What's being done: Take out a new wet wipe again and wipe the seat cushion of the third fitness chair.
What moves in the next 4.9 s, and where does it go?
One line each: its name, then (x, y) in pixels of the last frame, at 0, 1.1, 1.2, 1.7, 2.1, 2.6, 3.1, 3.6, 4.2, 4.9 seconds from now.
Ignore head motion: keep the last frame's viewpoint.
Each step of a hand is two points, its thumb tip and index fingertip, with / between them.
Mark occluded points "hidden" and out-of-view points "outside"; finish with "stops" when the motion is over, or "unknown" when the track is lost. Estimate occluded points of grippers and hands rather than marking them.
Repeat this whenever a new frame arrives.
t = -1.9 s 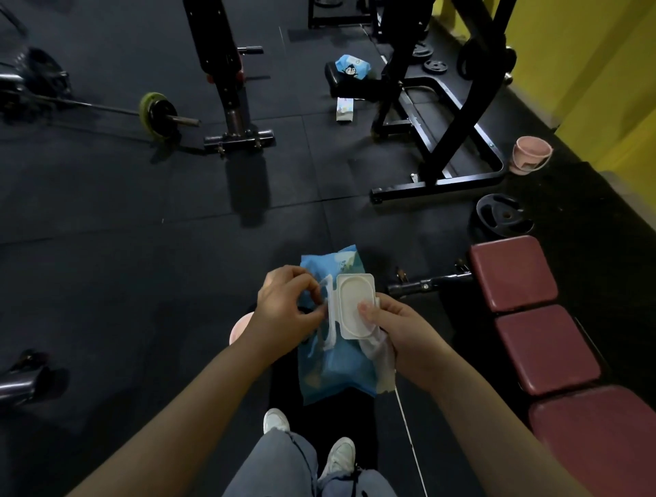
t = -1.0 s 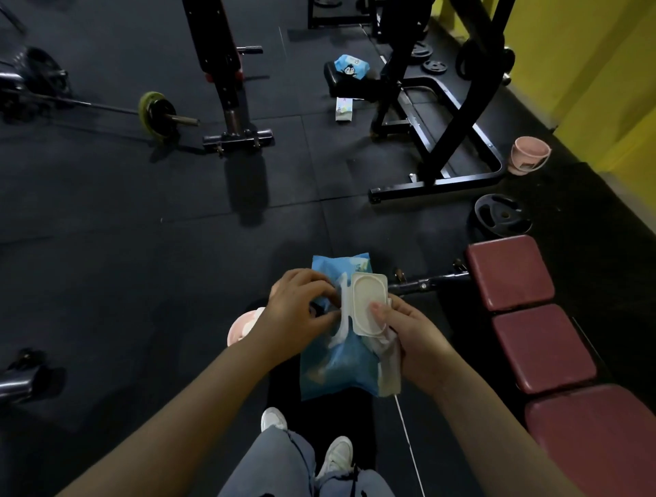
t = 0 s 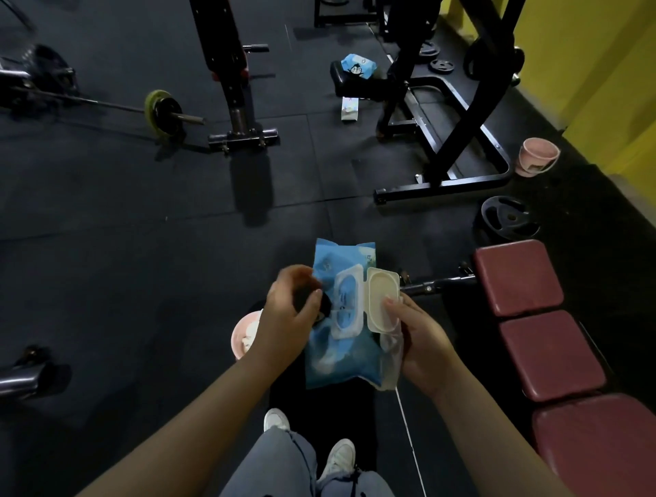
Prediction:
blue wet wipe pack: (345, 314) (332, 306) (337, 306) (335, 311) (332, 369) stops
white wet wipe: (390, 361) (383, 356) (383, 356) (380, 357) (381, 339) (364, 336) (350, 333) (355, 333) (372, 311) (427, 289)
left hand: (319, 289)/(315, 271) (325, 306)/(323, 281) (323, 307)/(327, 287) (331, 309)/(325, 288) (328, 317)/(328, 291) (358, 317)/(359, 318) (331, 302)/(328, 295) (333, 323)/(336, 319) (363, 316)/(372, 312) (409, 283)/(421, 281)
right hand: (379, 301)/(366, 292) (348, 297)/(359, 283) (352, 298)/(363, 290) (351, 307)/(363, 301) (375, 311)/(375, 294) (386, 295)/(393, 278) (376, 326)/(384, 309) (378, 331)/(376, 329) (377, 306)/(358, 311) (449, 291)/(436, 281)

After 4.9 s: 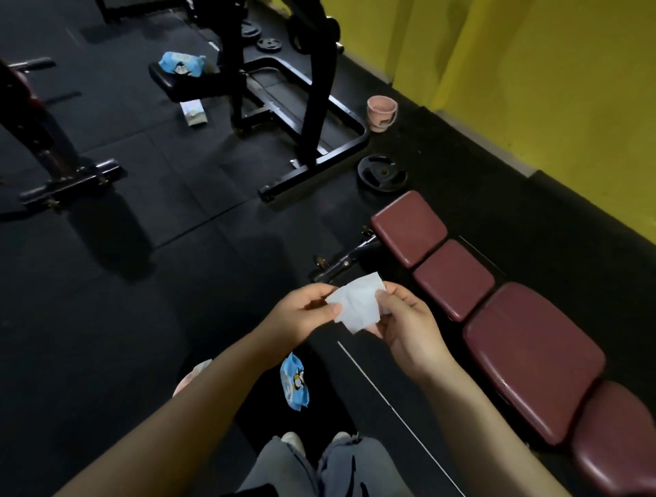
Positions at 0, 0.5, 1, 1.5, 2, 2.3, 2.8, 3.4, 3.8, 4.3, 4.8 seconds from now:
white wet wipe: (358, 302) (430, 273) (483, 221) (442, 202) (417, 194) (375, 216) (378, 217) (383, 227) (399, 218) (414, 219) (420, 225)
left hand: (339, 304)/(348, 296) (420, 271)/(419, 266) (428, 231)/(428, 226) (388, 222)/(384, 216) (370, 221)/(373, 217) (369, 218)/(379, 217) (370, 219)/(377, 217) (374, 227)/(374, 213) (374, 232)/(374, 212) (373, 231)/(381, 212) (377, 232)/(381, 212)
right hand: (376, 295)/(363, 291) (437, 261)/(424, 262) (482, 226)/(479, 215) (445, 204)/(438, 199) (420, 199)/(420, 191) (377, 226)/(370, 219) (385, 220)/(379, 216) (393, 231)/(383, 224) (405, 221)/(399, 217) (417, 222)/(411, 220) (424, 231)/(420, 227)

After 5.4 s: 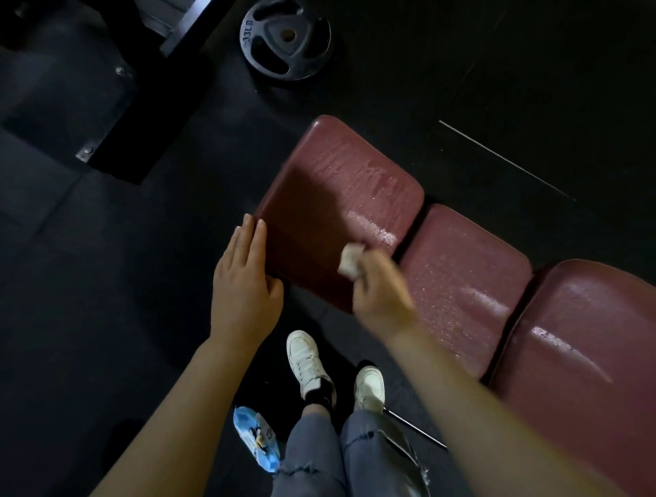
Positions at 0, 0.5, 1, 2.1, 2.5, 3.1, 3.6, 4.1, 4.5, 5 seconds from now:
white wet wipe: (351, 261) (403, 201) (252, 232) (325, 203) (374, 196) (336, 133) (418, 215) (482, 204) (391, 285) (416, 276)
left hand: (271, 274)/(257, 219) (269, 275)/(256, 219) (229, 267)/(234, 234) (254, 226)/(253, 197) (260, 214)/(265, 183) (256, 212)/(269, 180) (268, 217)/(274, 176) (349, 279)/(360, 234) (370, 298)/(378, 258) (388, 317)/(397, 282)
right hand: (365, 276)/(355, 260) (410, 217)/(409, 206) (263, 243)/(257, 222) (319, 212)/(324, 198) (366, 204)/(375, 195) (336, 145)/(344, 139) (415, 213)/(422, 215) (487, 204)/(483, 202) (407, 295)/(396, 281) (426, 290)/(420, 277)

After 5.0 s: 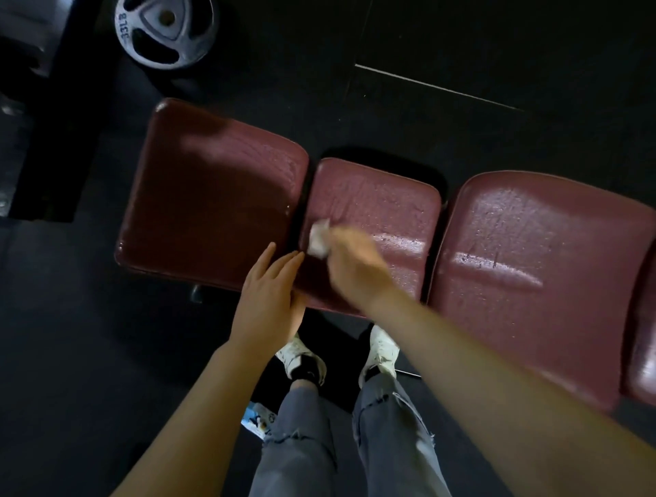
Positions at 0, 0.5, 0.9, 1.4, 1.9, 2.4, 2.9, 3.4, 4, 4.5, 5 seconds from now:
white wet wipe: (319, 239) (353, 210) (395, 167) (414, 172) (414, 201) (405, 311) (343, 290) (323, 266) (423, 264) (369, 222) (380, 219)
left hand: (296, 288)/(298, 251) (312, 290)/(296, 249) (325, 282)/(312, 235) (340, 283)/(315, 231) (341, 279)/(315, 231) (335, 269)/(318, 231) (275, 259)/(285, 224) (283, 281)/(288, 237) (292, 302)/(291, 247) (293, 298)/(289, 249) (299, 299)/(291, 248)
right hand: (331, 250)/(325, 238) (369, 221)/(359, 210) (412, 183)/(409, 169) (432, 182)/(427, 172) (436, 211)/(431, 200) (415, 323)/(411, 314) (346, 295)/(344, 294) (328, 274)/(321, 268) (415, 270)/(425, 265) (372, 236)/(372, 220) (384, 228)/(388, 213)

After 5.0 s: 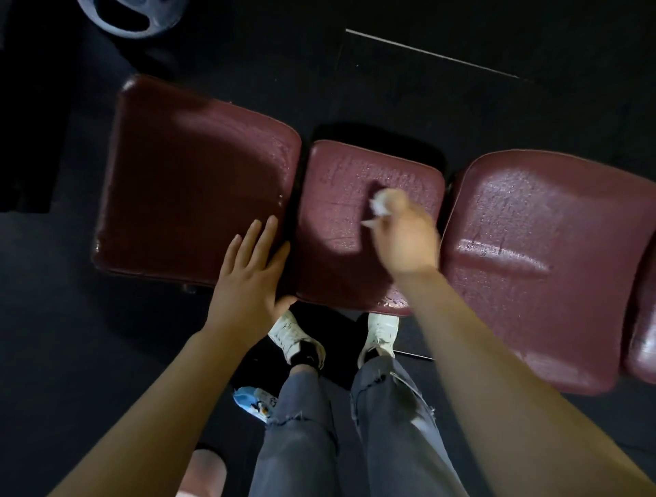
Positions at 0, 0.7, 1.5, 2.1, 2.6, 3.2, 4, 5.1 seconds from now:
white wet wipe: (379, 206) (419, 186) (451, 191) (434, 310) (502, 158) (532, 141) (526, 289) (582, 317)
left hand: (296, 295)/(285, 241) (294, 293)/(283, 241) (291, 286)/(282, 227) (382, 287)/(391, 232) (426, 293)/(438, 246) (439, 312)/(442, 254) (515, 282)/(511, 275) (486, 338)/(498, 320)
right hand: (383, 217)/(388, 200) (420, 200)/(422, 190) (459, 195)/(462, 191) (445, 332)/(442, 327) (514, 176)/(512, 155) (547, 154)/(545, 139) (533, 294)/(535, 290) (586, 321)/(600, 318)

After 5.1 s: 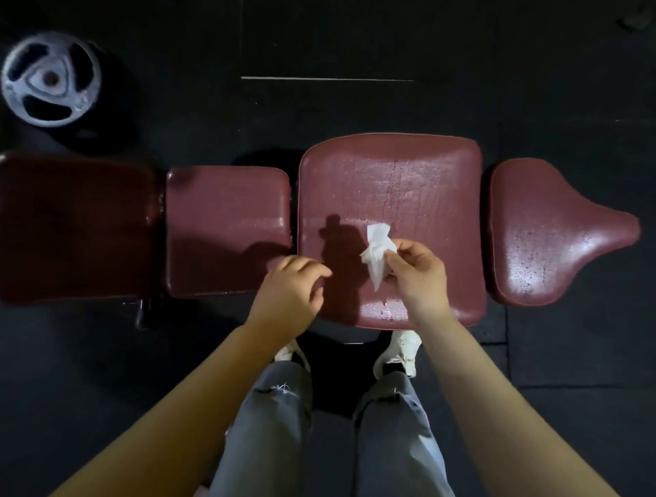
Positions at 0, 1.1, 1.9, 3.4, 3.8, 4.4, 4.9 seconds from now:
white wet wipe: (378, 253) (341, 237) (361, 168) (405, 154) (425, 210) (445, 257) (462, 288)
left hand: (316, 290)/(327, 273) (305, 270)/(301, 225) (306, 274)/(299, 225) (360, 275)/(347, 221) (361, 275)/(347, 220) (382, 259)/(371, 205) (390, 262)/(377, 203)
right hand: (387, 256)/(385, 249) (353, 234)/(349, 237) (375, 173)/(373, 169) (417, 160)/(417, 160) (436, 214)/(433, 214) (457, 262)/(451, 258) (469, 298)/(466, 288)

